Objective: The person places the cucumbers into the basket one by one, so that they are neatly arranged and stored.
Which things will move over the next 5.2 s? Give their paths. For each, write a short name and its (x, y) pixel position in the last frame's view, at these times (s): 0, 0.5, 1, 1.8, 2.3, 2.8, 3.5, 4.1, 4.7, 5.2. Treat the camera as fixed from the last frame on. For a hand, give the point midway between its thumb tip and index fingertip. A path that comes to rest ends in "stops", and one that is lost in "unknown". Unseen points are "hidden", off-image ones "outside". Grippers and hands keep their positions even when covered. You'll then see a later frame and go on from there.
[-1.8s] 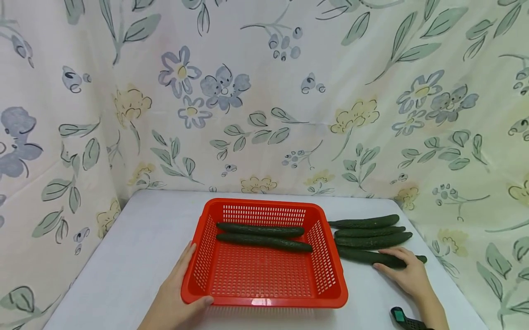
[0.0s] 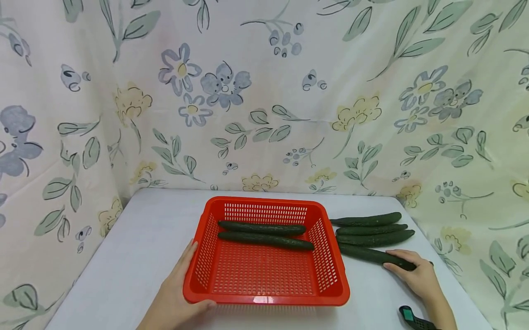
dark green cucumber: (384, 258) (384, 257) (384, 251) (377, 242) (373, 232) (370, 219) (354, 209) (337, 201) (320, 197) (306, 193)
right hand: (387, 260) (387, 259) (391, 254) (384, 246) (379, 235) (376, 223) (361, 212) (345, 203) (327, 199) (314, 195)

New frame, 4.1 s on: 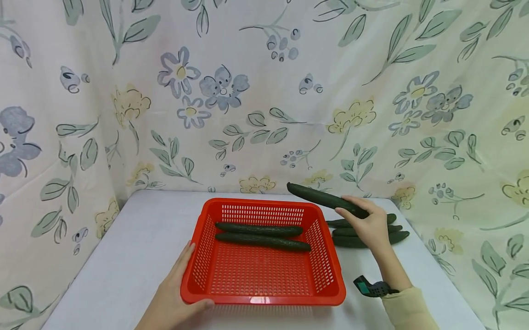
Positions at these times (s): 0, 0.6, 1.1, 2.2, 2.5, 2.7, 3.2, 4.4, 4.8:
dark green cucumber: (333, 202) (316, 198) (302, 194) (265, 199) (262, 208) (259, 216) (262, 234) (262, 249) (261, 250)
right hand: (341, 204) (323, 200) (310, 196) (271, 200) (265, 209) (261, 217) (259, 233) (260, 251) (265, 253)

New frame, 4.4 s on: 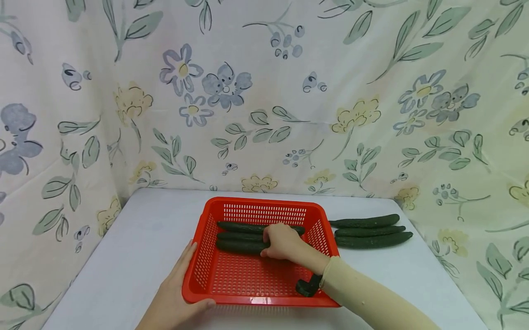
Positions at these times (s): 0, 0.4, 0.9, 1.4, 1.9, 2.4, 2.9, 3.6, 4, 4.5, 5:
right hand: (262, 251) (267, 253) (272, 236) (295, 232) (325, 223) (349, 223) (359, 226) (377, 236) (375, 242) (374, 248) (378, 251)

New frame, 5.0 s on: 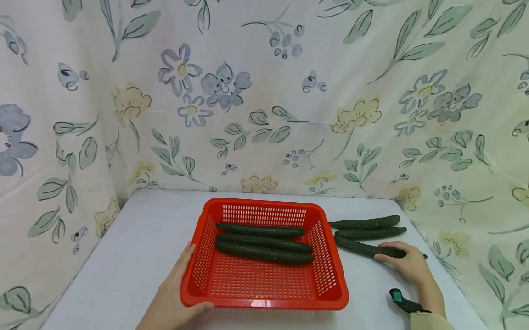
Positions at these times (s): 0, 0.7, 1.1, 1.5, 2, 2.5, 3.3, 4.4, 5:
dark green cucumber: (379, 252) (380, 253) (380, 254) (380, 252) (381, 244) (385, 234) (384, 223) (343, 213) (314, 204)
right hand: (378, 253) (379, 254) (379, 254) (378, 253) (382, 245) (387, 236) (386, 222) (342, 213) (313, 204)

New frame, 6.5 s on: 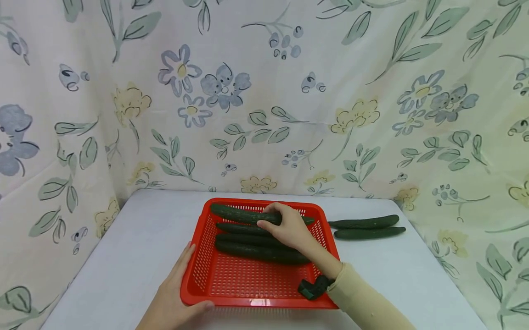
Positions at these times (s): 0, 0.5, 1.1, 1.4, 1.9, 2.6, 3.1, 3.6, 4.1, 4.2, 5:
dark green cucumber: (260, 218) (258, 239) (258, 250) (262, 258) (265, 266) stops
right hand: (259, 220) (256, 239) (256, 252) (258, 260) (262, 269) (268, 265) (278, 223) (320, 208) (351, 217) (355, 220) (363, 233)

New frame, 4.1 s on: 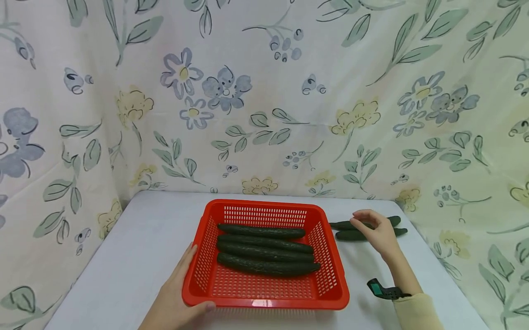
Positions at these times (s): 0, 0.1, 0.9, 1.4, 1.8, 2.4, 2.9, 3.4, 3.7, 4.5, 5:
dark green cucumber: (363, 236) (363, 236) (370, 235) (372, 235) (373, 236) (375, 240) (377, 240) (379, 233) (380, 226) (371, 215) (360, 215)
right hand: (353, 218) (356, 221) (365, 234) (368, 238) (371, 239) (372, 242) (375, 241) (378, 234) (380, 227) (370, 217) (358, 218)

